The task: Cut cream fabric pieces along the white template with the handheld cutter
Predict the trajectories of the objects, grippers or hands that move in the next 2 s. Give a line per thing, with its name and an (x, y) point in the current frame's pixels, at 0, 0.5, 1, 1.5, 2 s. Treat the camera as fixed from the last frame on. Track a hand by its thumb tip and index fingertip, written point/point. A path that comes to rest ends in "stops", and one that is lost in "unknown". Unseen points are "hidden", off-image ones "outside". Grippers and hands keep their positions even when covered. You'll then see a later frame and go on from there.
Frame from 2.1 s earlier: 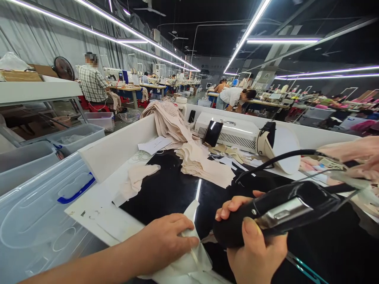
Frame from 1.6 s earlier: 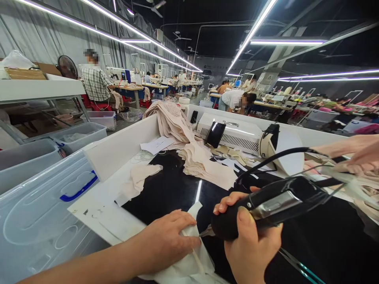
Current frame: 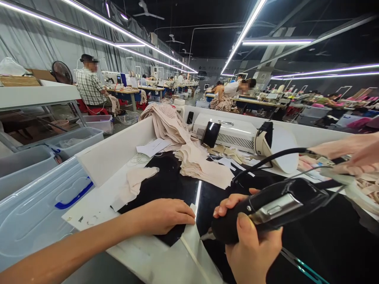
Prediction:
black handheld electric cutter: (268, 209) (267, 207) (259, 198) (256, 193) (255, 191)
off-white fabric piece with seam: (184, 256) (185, 258) (186, 258) (184, 257) (186, 244)
left hand: (180, 218)/(196, 227) (179, 231)/(197, 239) (181, 230)/(198, 239) (180, 230)/(199, 239) (185, 225)/(200, 227)
right hand: (236, 207)/(251, 194) (238, 206)/(252, 194) (230, 194)/(246, 187) (228, 190)/(245, 182) (232, 188)/(242, 183)

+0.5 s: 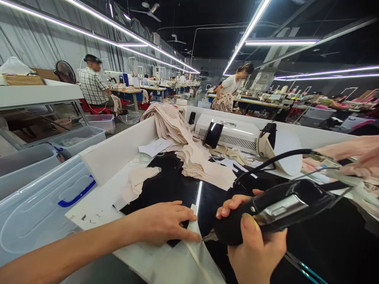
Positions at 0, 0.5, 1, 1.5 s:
black handheld electric cutter: (271, 209) (263, 200) (260, 194) (259, 193)
off-white fabric piece with seam: (187, 259) (187, 258) (186, 257) (187, 244)
left hand: (180, 231)/(199, 240) (183, 231)/(200, 240) (182, 231)/(200, 240) (186, 225)/(201, 227)
right hand: (241, 207)/(256, 195) (233, 195)/(250, 188) (231, 191)/(248, 183) (235, 189)/(245, 185)

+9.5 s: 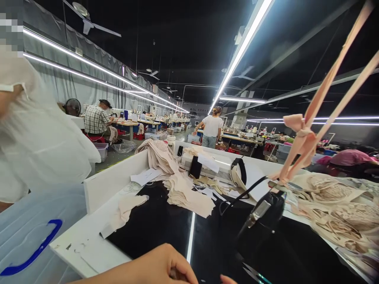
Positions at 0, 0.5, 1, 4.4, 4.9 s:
off-white fabric piece with seam: hidden (172, 270) (180, 220) (160, 259) (177, 278)
left hand: outside (170, 279)/(170, 276) (177, 200)/(174, 203) (177, 235)/(179, 235) (185, 273)/(186, 265)

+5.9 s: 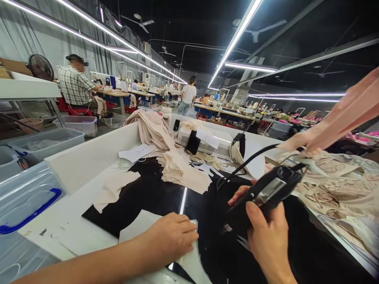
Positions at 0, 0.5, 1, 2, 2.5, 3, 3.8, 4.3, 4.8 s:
black handheld electric cutter: (266, 196) (245, 192) (243, 194) (245, 193) (240, 194) (232, 185) (232, 192) stops
off-white fabric piece with seam: (160, 243) (154, 241) (153, 241) (151, 239) (151, 238) (145, 233) (148, 235) stops
left hand: (194, 248)/(197, 241) (198, 252)/(197, 245) (196, 253)/(197, 244) (192, 250)/(197, 241) (193, 249)/(196, 242) (184, 242)/(195, 244) (192, 248)/(196, 240) stops
right hand: (245, 197)/(253, 187) (226, 189)/(234, 182) (223, 193)/(232, 184) (226, 191)/(236, 182) (222, 191)/(231, 183) (214, 188)/(225, 184) stops

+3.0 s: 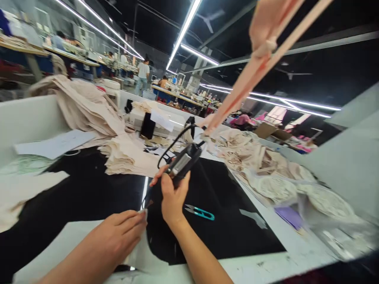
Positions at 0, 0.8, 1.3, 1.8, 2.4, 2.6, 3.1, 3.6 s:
black handheld electric cutter: (179, 166) (179, 172) (177, 172) (178, 171) (197, 193) stops
off-white fabric piece with seam: (83, 246) (91, 244) (90, 246) (90, 246) (81, 239) (84, 236) stops
left hand: (137, 233)/(150, 228) (147, 233)/(151, 224) (148, 232)/(151, 225) (145, 232)/(150, 224) (136, 251)/(143, 245) (145, 260)/(149, 247) (143, 258)/(147, 246) (143, 257)/(148, 246)
right hand: (163, 173)/(173, 166) (164, 173)/(174, 168) (163, 175)/(171, 166) (165, 173)/(173, 167) (178, 196)/(186, 180) (180, 200)/(186, 184) (180, 201)/(186, 184) (177, 201)/(184, 185)

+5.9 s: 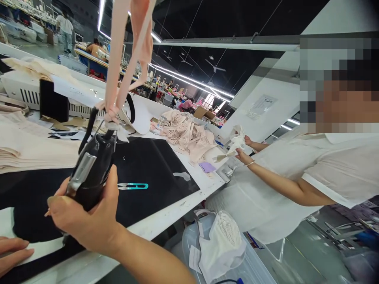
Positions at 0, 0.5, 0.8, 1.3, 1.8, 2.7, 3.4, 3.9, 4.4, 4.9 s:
black handheld electric cutter: hidden hidden hidden (115, 176) (95, 173) (109, 174) (110, 172) (95, 182) (110, 180) (113, 162)

